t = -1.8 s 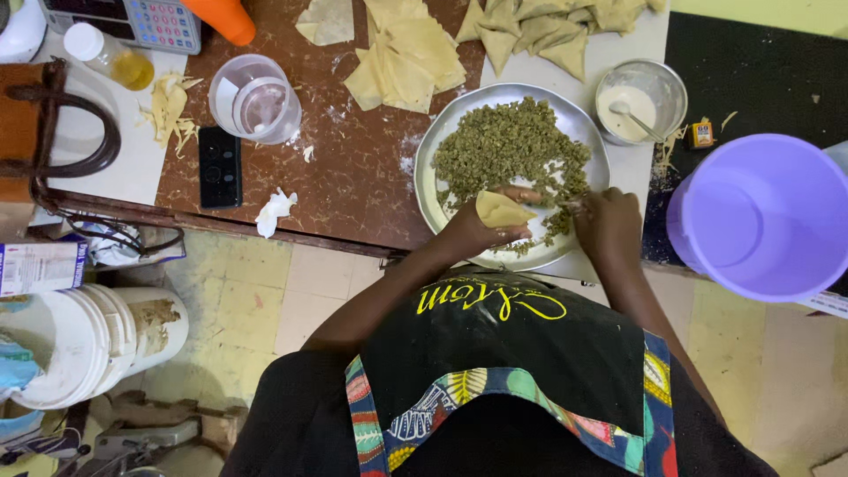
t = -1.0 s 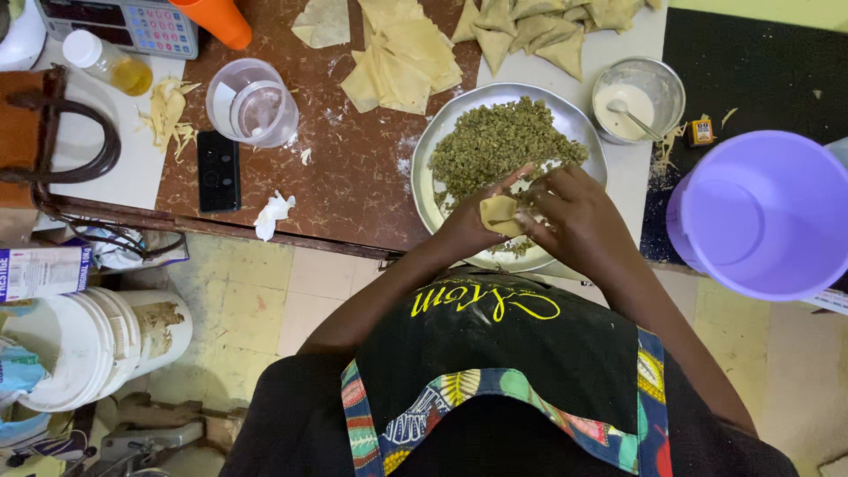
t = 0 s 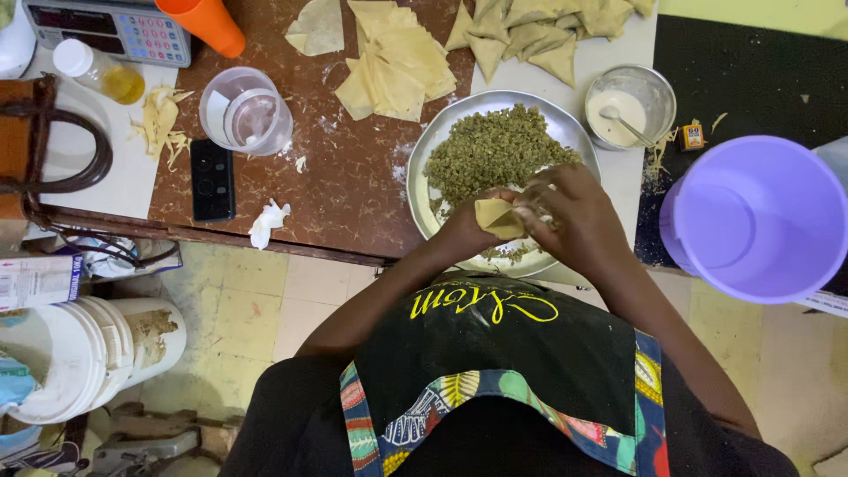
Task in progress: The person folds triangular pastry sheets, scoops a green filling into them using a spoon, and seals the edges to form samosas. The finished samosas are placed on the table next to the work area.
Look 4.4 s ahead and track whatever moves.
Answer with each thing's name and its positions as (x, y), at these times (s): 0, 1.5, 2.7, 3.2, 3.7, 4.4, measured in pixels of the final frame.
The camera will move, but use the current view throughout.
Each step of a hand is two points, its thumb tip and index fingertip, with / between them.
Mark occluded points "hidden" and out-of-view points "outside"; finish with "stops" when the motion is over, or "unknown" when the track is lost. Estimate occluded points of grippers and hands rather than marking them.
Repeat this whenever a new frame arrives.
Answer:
samosa pastry wrapper: (498, 217) (496, 197) (508, 209) (500, 200) (503, 198) (509, 189)
metal filling spoon: hidden (529, 190) (569, 163) (561, 176) (573, 174) (588, 183)
left hand: (520, 239)/(522, 207) (516, 221)/(515, 197) (523, 226)/(525, 201) (525, 229)/(521, 191) (530, 226)/(521, 189) (533, 205)/(529, 167)
right hand: (518, 212)/(526, 202) (548, 194)/(548, 194) (561, 171)/(558, 173) (557, 178)/(559, 175) (570, 178)/(580, 198) (569, 188)/(569, 189)

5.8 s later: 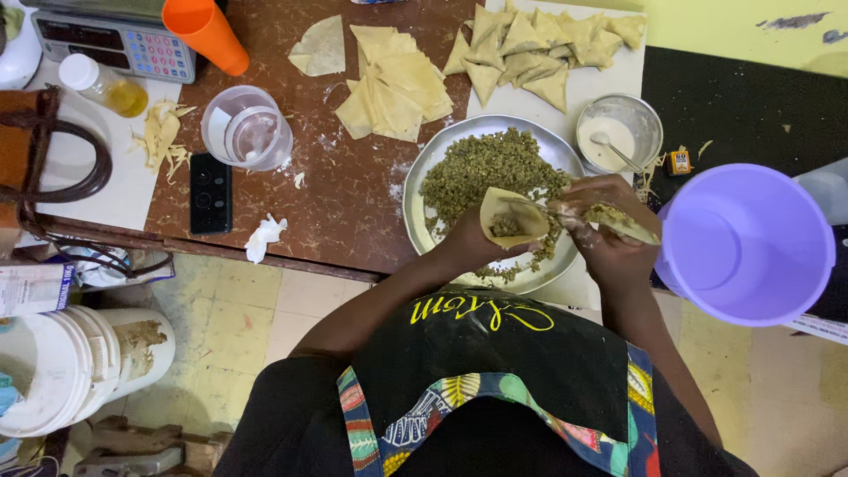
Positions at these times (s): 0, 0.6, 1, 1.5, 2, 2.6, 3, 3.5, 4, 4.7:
samosa pastry wrapper: (510, 219) (517, 230) (503, 221) (500, 224) (454, 213) (441, 222) (448, 218) (463, 210) (469, 215) (463, 210)
metal filling spoon: (590, 219) (559, 211) (543, 228) (553, 230) (538, 199) (523, 203) (518, 202) (515, 202) (505, 220) (532, 210)
left hand: (537, 253)/(533, 216) (542, 263)/(545, 226) (533, 247)/(534, 210) (532, 237)/(526, 234) (479, 230)/(472, 199) (469, 232)/(462, 204) (474, 228)/(466, 200) (494, 231)/(480, 200) (496, 242)/(486, 210) (487, 228)/(475, 196)
right hand: (562, 229)/(582, 196) (542, 221)/(554, 205) (537, 239)/(542, 223) (555, 227)/(555, 228) (548, 213)/(551, 215) (527, 212)/(535, 218) (521, 209)/(530, 212) (527, 208)/(540, 209) (515, 233)/(517, 229) (546, 227)/(547, 224)

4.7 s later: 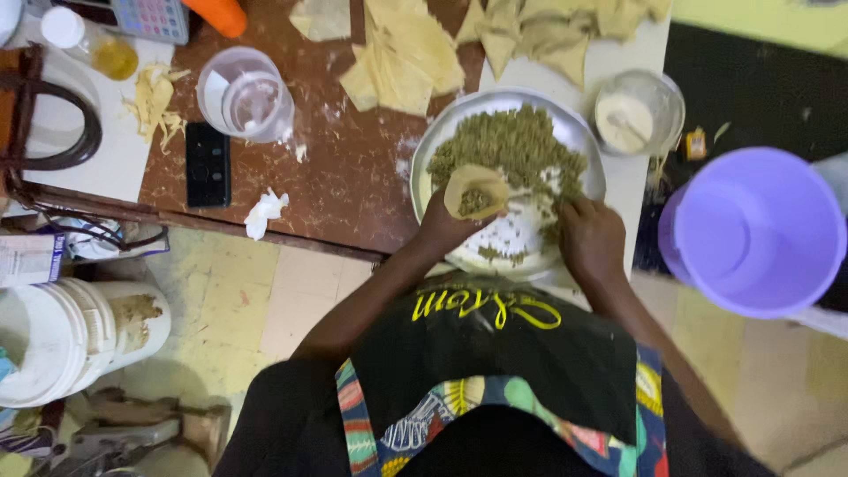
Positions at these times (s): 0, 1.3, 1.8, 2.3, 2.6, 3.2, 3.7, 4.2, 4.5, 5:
samosa pastry wrapper: (476, 193) (490, 199) (516, 204) (514, 203) (515, 209) (520, 214) (500, 201) (479, 181) (499, 203) (504, 207)
metal filling spoon: (546, 197) (531, 199) (565, 177) (552, 215) (551, 228) (556, 224) (580, 207) (568, 205) (561, 205) (545, 216)
left hand: (501, 214)/(489, 180) (512, 226)/(504, 189) (521, 237)/(522, 199) (514, 228)/(519, 200) (519, 233)/(523, 205) (523, 237)/(529, 207) (506, 233)/(512, 199) (500, 218)/(499, 169) (513, 229)/(513, 188) (514, 226)/(515, 196)
right hand: (559, 215)/(560, 212) (543, 208)/(544, 207) (544, 189)/(557, 208) (569, 228)/(571, 230) (570, 245)/(570, 243) (570, 237)/(567, 236) (593, 216)/(596, 230) (588, 225)/(588, 218) (602, 221)/(593, 223) (562, 226)/(556, 225)

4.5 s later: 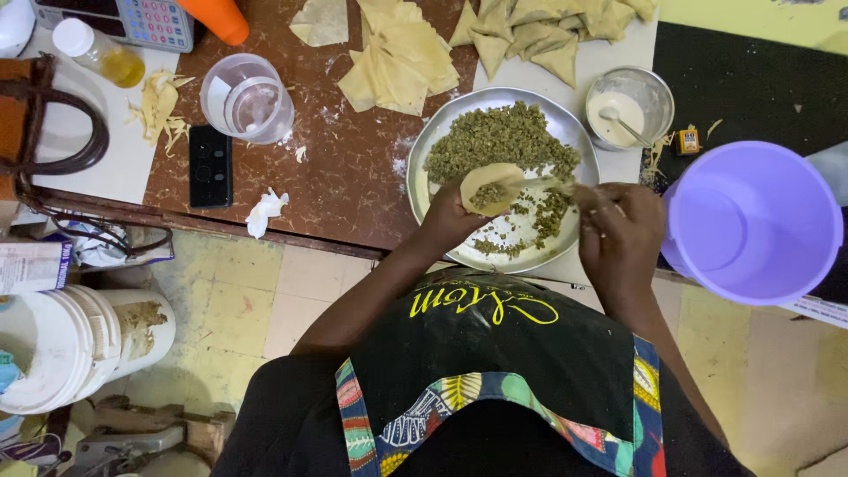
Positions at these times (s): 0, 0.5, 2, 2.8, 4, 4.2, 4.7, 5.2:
samosa pastry wrapper: (490, 189) (496, 193) (508, 189) (511, 190) (515, 184) (513, 184) (518, 199) (498, 177)
metal filling spoon: (550, 187) (534, 196) (590, 193) stops
left hand: (505, 214)/(504, 174) (506, 211)/(506, 182) (517, 210)/(515, 213) (520, 206)/(522, 204) (528, 198)/(529, 205) (526, 199)/(524, 203) (519, 211)/(524, 204) (498, 194)/(503, 177)
right hand: (590, 201)/(581, 204) (551, 207)/(545, 206) (519, 203)/(521, 199) (529, 199)/(530, 192) (537, 215)/(542, 188) (536, 209)/(540, 186) (555, 196)/(540, 179) (558, 195)/(560, 186)

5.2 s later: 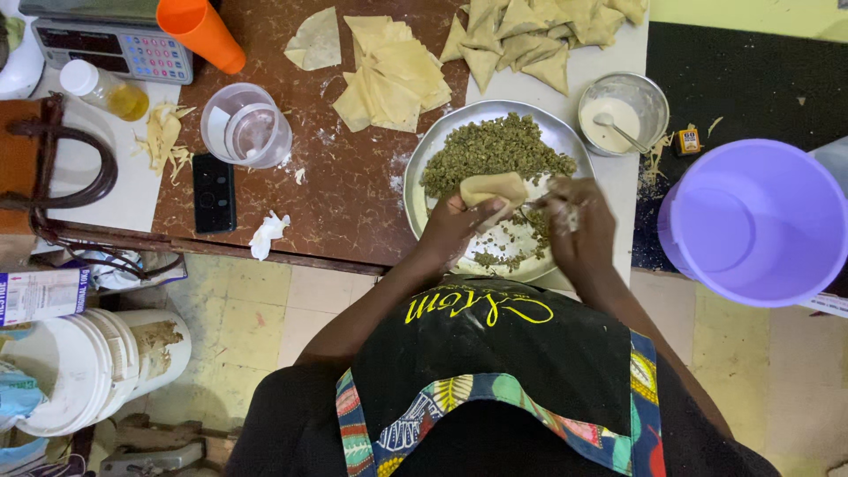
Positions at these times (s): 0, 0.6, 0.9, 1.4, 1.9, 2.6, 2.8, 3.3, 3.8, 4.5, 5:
samosa pastry wrapper: (493, 191) (500, 192) (502, 194) (510, 198) (501, 199) (510, 210) (511, 214) (515, 223) stops
left hand: (494, 208)/(498, 190) (507, 206)/(507, 191) (509, 207)/(510, 192) (511, 210)/(513, 199) (508, 207)/(511, 195) (512, 228)/(518, 210) (516, 231)/(523, 211) (508, 240)/(518, 222) (513, 249)/(520, 234) stops
right hand: (553, 208)/(555, 197) (580, 137)/(606, 134) (635, 106)/(631, 121) (569, 194)/(563, 168) (582, 229)/(555, 213) (580, 236)/(546, 205) (602, 239)/(567, 221) (575, 250)/(549, 204) (554, 233)/(563, 200) (567, 264)/(531, 215) (535, 253)/(526, 210)

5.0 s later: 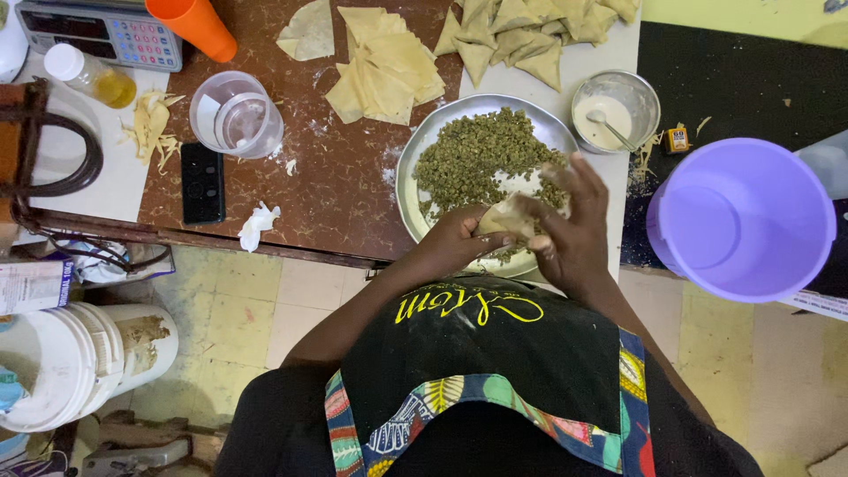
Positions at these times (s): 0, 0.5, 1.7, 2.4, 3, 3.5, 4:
samosa pastry wrapper: (506, 221) (510, 219) (507, 221) (501, 219) (504, 216) (489, 224) (489, 193)
left hand: (507, 236)/(510, 230) (512, 237)/(510, 232) (504, 238)/(507, 224) (500, 237)/(507, 219) (506, 233)/(506, 218) (475, 188)/(508, 186) (488, 200)/(485, 157)
right hand: (528, 244)/(519, 202) (532, 203)/(548, 162) (549, 243)/(532, 197) (568, 255)/(553, 206) (534, 204)/(534, 173) (501, 227)/(499, 217) (494, 211)/(521, 196)

